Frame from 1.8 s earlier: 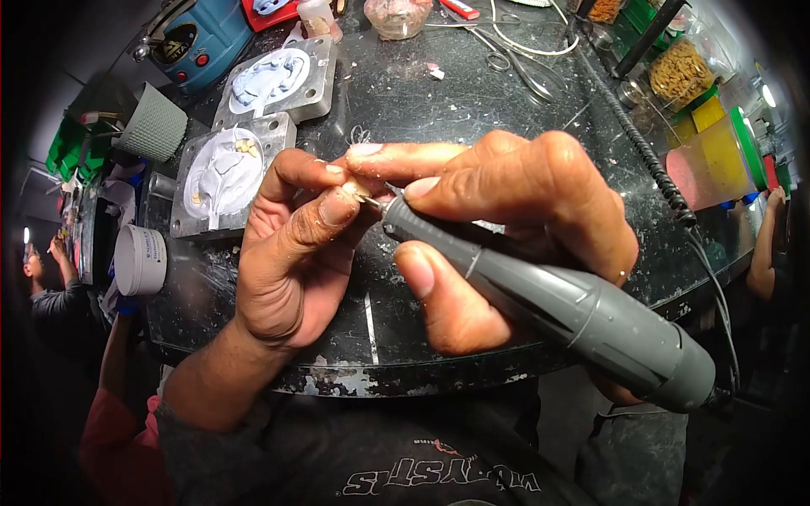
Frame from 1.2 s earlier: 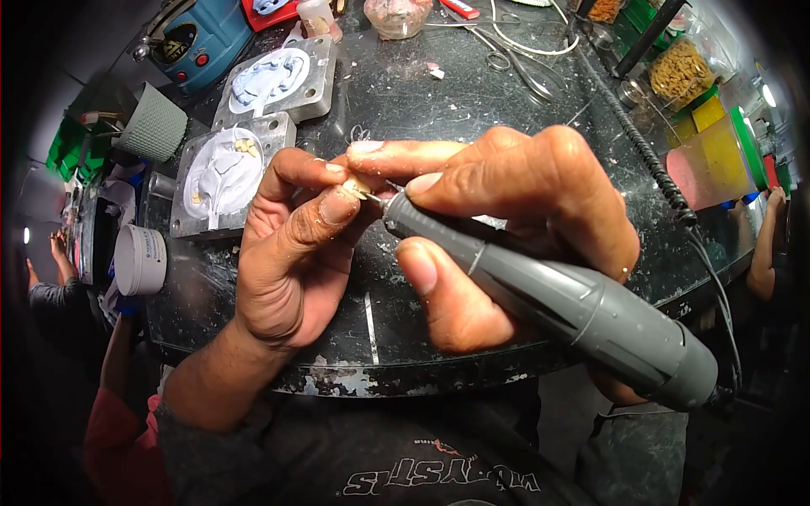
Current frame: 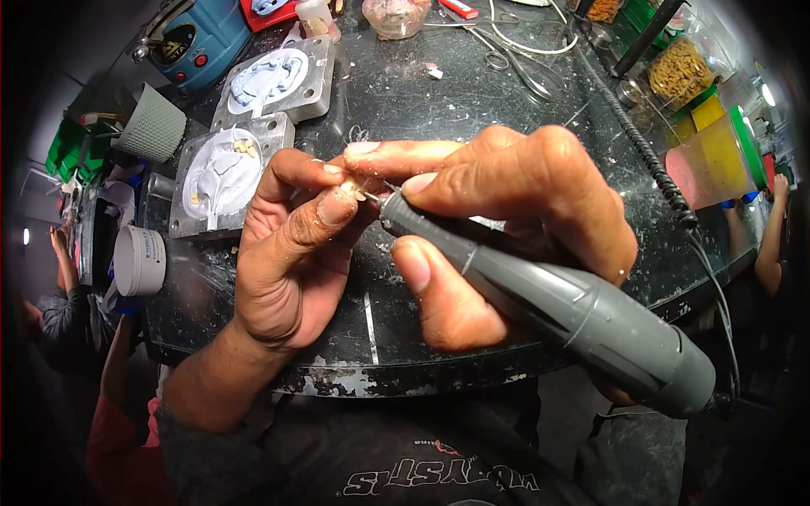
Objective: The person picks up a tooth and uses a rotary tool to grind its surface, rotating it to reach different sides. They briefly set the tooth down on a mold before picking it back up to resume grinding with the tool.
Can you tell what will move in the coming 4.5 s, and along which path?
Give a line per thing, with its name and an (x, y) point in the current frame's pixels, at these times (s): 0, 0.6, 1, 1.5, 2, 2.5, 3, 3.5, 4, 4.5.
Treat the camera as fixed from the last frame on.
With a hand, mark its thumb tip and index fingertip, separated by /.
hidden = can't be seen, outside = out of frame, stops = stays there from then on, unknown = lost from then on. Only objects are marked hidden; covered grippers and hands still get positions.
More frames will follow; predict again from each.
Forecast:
gray rotary tool: (549, 300) (554, 301) (547, 301) (545, 302) (544, 291) (551, 285) (551, 288) (547, 288) (547, 287) (558, 281)
cream artificial tooth piece: (351, 190) (350, 188) (350, 185) (348, 187) (350, 167) (342, 176) (342, 183) stops
left hand: (332, 205)/(321, 167) (328, 204)/(316, 166) (327, 203)/(315, 165) (326, 201)/(316, 165) (313, 176)/(334, 136) (308, 199)/(331, 138) (318, 220)/(332, 155) (311, 211)/(324, 150) (313, 233)/(328, 170) (308, 219)/(330, 159)
right hand: (382, 244)/(426, 184) (377, 259)/(427, 193) (383, 250)/(432, 197) (383, 240)/(428, 204) (386, 235)/(427, 183) (399, 225)/(439, 174) (398, 229)/(436, 180) (394, 231)/(437, 188) (388, 243)/(427, 186) (406, 231)/(436, 168)

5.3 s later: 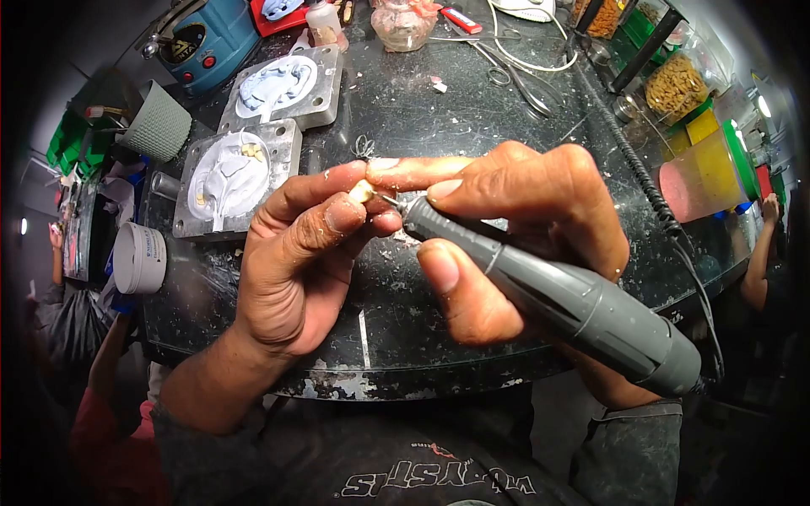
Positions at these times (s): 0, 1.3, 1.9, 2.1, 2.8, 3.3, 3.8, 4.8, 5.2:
cream artificial tooth piece: (361, 192) (361, 188) (357, 187) (359, 190) (358, 187) (352, 174) (357, 179) stops
left hand: (330, 225)/(349, 169) (322, 213)/(345, 161) (341, 211)/(341, 152) (342, 215)/(330, 169) (336, 205)/(334, 173) (305, 181)/(338, 137) (314, 190)/(346, 145) (335, 183)/(356, 140) (341, 200)/(351, 144)
right hand: (414, 248)/(451, 187) (416, 244)/(450, 184) (410, 254)/(447, 189) (408, 243)/(435, 197) (407, 242)/(433, 195) (416, 238)/(451, 172) (403, 235)/(432, 174) (411, 245)/(444, 179) (426, 242)/(466, 171)

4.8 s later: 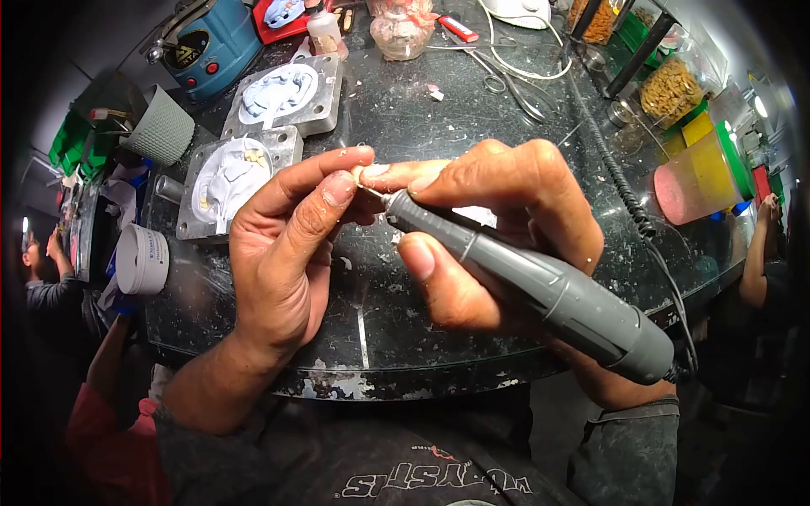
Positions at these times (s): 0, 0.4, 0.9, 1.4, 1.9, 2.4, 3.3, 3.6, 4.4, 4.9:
gray rotary tool: (532, 282) (543, 277) (546, 276) (542, 274) (540, 276) (524, 267) (537, 274) (532, 273) (531, 276) (543, 280)
cream artificial tooth piece: (358, 175) (357, 180) (357, 187) (356, 188) (357, 192) (365, 186) (361, 187) (359, 190) (356, 186) (356, 180)
left hand: (335, 187)/(355, 146) (340, 203)/(350, 150) (336, 207)/(350, 153) (335, 207)/(354, 155) (337, 209)/(357, 157) (342, 212)/(369, 161) (335, 206)/(360, 156) (335, 207)/(358, 154) stops
right hand: (406, 245)/(436, 183) (419, 242)/(456, 175) (415, 247)/(450, 181) (416, 244)/(448, 179) (412, 251)/(445, 186) (407, 238)/(435, 184) (412, 249)/(451, 182) (406, 251)/(446, 184) (409, 253)/(445, 184) (406, 277)/(454, 187)

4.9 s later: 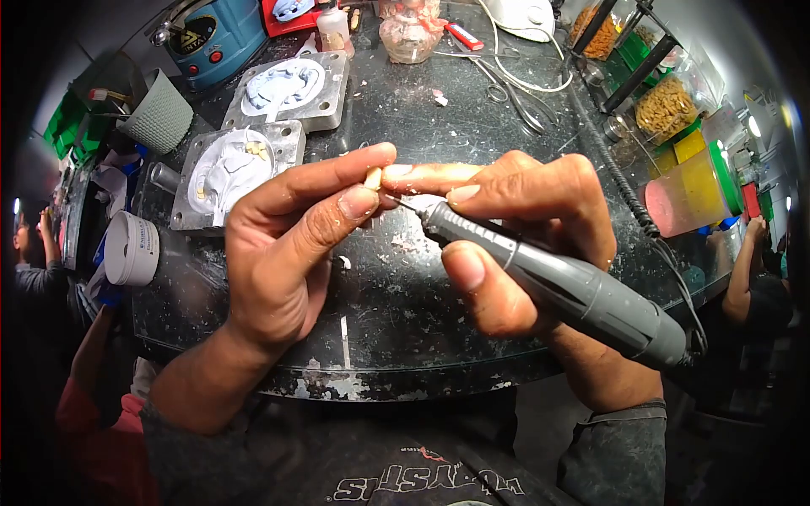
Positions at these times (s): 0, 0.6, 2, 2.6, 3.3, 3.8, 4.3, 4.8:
gray rotary tool: (557, 281) (559, 283) (562, 280) (557, 288) (560, 277) (560, 276) (570, 285) (599, 247)
cream artificial tooth piece: (373, 178) hidden (373, 178) (378, 188) (373, 175) (380, 180) (377, 180) (286, 224)
left hand: (351, 200)/(372, 149) (369, 209)/(378, 171) (351, 200)/(371, 152) (367, 210)/(378, 161) (346, 193)/(379, 147) (349, 200)/(382, 150) (343, 204)/(376, 152) (251, 217)/(253, 181)
right hand: (427, 275)/(476, 191) (427, 252)/(473, 186) (437, 254)/(481, 184) (432, 249)/(471, 190) (441, 241)/(480, 182) (436, 240)/(473, 182) (448, 236)/(475, 189) (486, 185)/(498, 148)

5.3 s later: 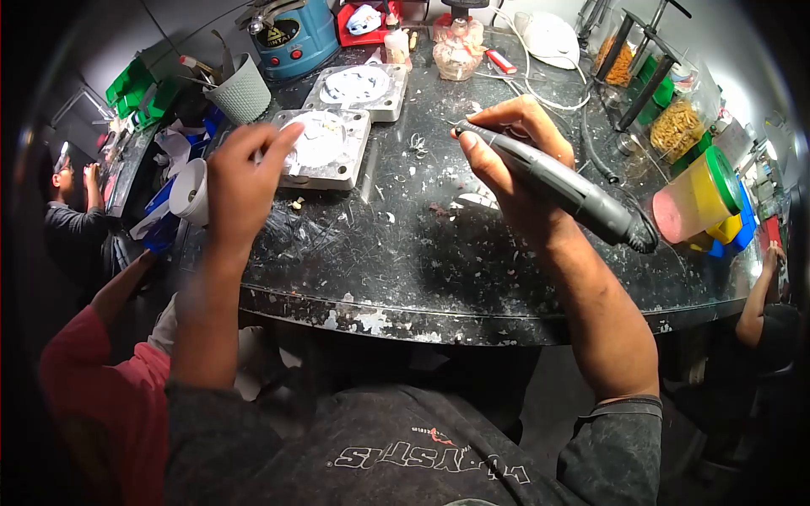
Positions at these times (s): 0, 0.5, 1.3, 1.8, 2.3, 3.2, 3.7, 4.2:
gray rotary tool: (557, 183) (549, 182) (544, 182) (560, 182) (531, 184) (532, 187) (524, 186) (529, 191)
left hand: (290, 140)/(290, 128) (337, 126)/(326, 116) (317, 107)/(309, 110) (455, 146)/(446, 140) (418, 133)/(435, 120) (421, 141)/(435, 129) (406, 131)/(421, 116) (400, 133)/(423, 117)
right hand: (463, 136)/(480, 120) (459, 141)/(478, 126) (453, 144)/(468, 129) (479, 132)/(498, 111) (461, 157)/(482, 123) (460, 162)/(486, 126) (461, 165)/(488, 127) (458, 170)/(486, 131)

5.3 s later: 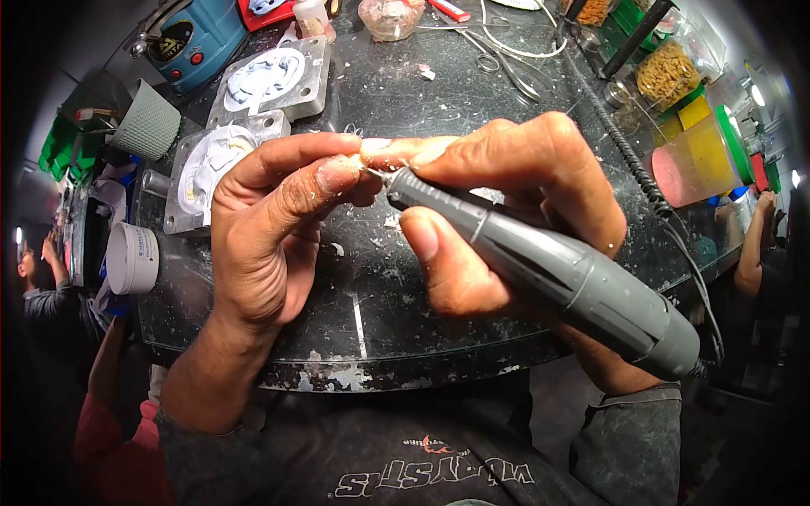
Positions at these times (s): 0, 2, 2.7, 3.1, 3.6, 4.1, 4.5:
gray rotary tool: (547, 267) (553, 265) (555, 270) (557, 273) (558, 272) (571, 265) (546, 272)
right hand: (410, 222)/(451, 156) (399, 211)/(441, 172) (415, 218)/(445, 156) (416, 225)/(452, 157) (414, 229)/(450, 159) (420, 211)/(468, 149) (408, 231)/(448, 157)

